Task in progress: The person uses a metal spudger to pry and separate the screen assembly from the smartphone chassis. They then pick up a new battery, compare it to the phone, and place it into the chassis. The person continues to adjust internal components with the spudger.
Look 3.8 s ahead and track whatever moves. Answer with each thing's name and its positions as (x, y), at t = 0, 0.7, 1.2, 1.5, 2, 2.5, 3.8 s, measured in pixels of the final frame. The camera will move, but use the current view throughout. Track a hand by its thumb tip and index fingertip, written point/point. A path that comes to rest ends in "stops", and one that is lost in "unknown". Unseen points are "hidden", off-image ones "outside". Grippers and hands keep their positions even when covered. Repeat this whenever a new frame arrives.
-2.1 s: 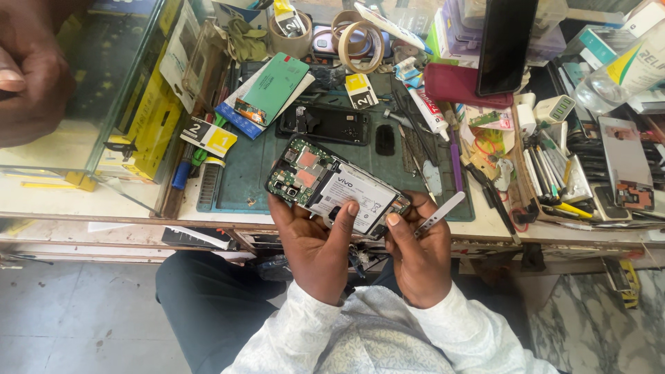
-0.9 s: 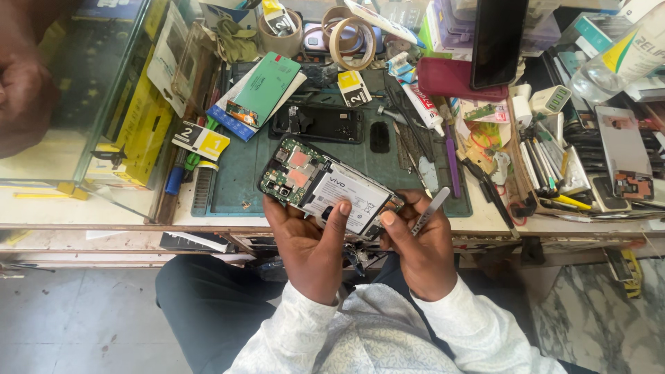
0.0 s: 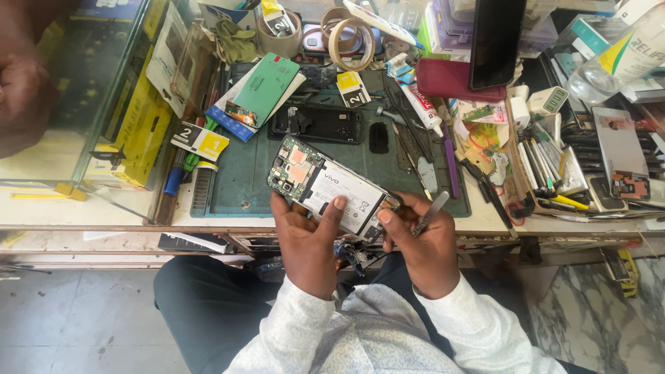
opened smartphone chassis: (330, 189) (307, 231) (302, 235) (294, 231) (286, 249) (280, 279) (242, 339)
metal spudger tool: (430, 213) (381, 324) (375, 337) (413, 288) (468, 169) hidden hidden
left hand: (341, 199)/(300, 172) (211, 246)/(297, 157) (204, 239)/(309, 162) (198, 230)/(298, 160) (204, 235)/(299, 188) (207, 257)/(298, 219) (183, 321)/(247, 282)
right hand: (384, 215)/(380, 199) (361, 283)/(363, 274) (352, 298)/(354, 288) (386, 255)/(401, 230) (476, 186)/(477, 164) (368, 138)/(363, 122) (258, 126)/(231, 81)

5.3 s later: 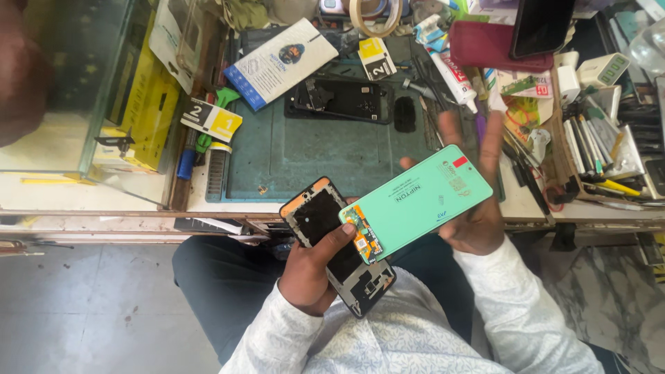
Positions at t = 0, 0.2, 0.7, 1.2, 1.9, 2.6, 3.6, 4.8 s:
opened smartphone chassis: (337, 247) (339, 250) (313, 232) (312, 231) (311, 232) (312, 232) (326, 231) (433, 170)
green-backed replacement screen: (418, 204) (422, 209) (441, 224) (410, 239) (403, 239) (391, 235) (371, 219) (478, 134)
left hand: (350, 228)/(357, 204) (352, 228)/(360, 205) (276, 220)/(333, 187) (266, 238)/(327, 188) (275, 232)/(327, 188) (286, 230)/(326, 189) (290, 216)/(339, 199) (472, 149)/(396, 146)
right hand: (446, 234)/(492, 119) (423, 260)/(427, 137) (405, 279)/(436, 165) (378, 290)/(401, 197) (372, 288)/(379, 242) (361, 284)/(376, 216) (355, 283)/(369, 183) (445, 204)/(434, 153)

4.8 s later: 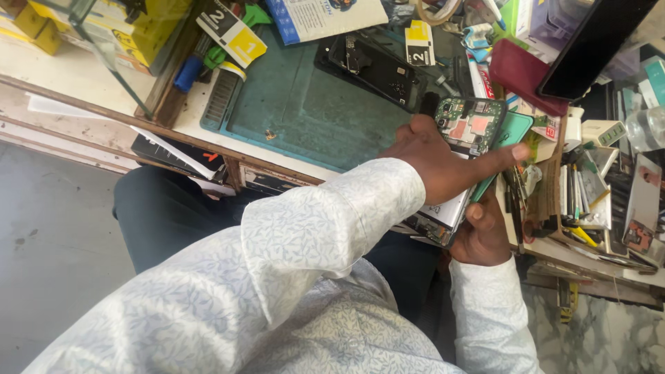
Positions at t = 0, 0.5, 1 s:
opened smartphone chassis: (457, 168) (490, 165) (511, 159)
green-backed replacement screen: (503, 145) (537, 153) (560, 161)
left hand: (520, 160)/(417, 132) (527, 186)/(445, 127) (541, 190)/(468, 137)
right hand: (470, 206)/(454, 151) (499, 202)/(457, 154) (507, 210)/(476, 145)

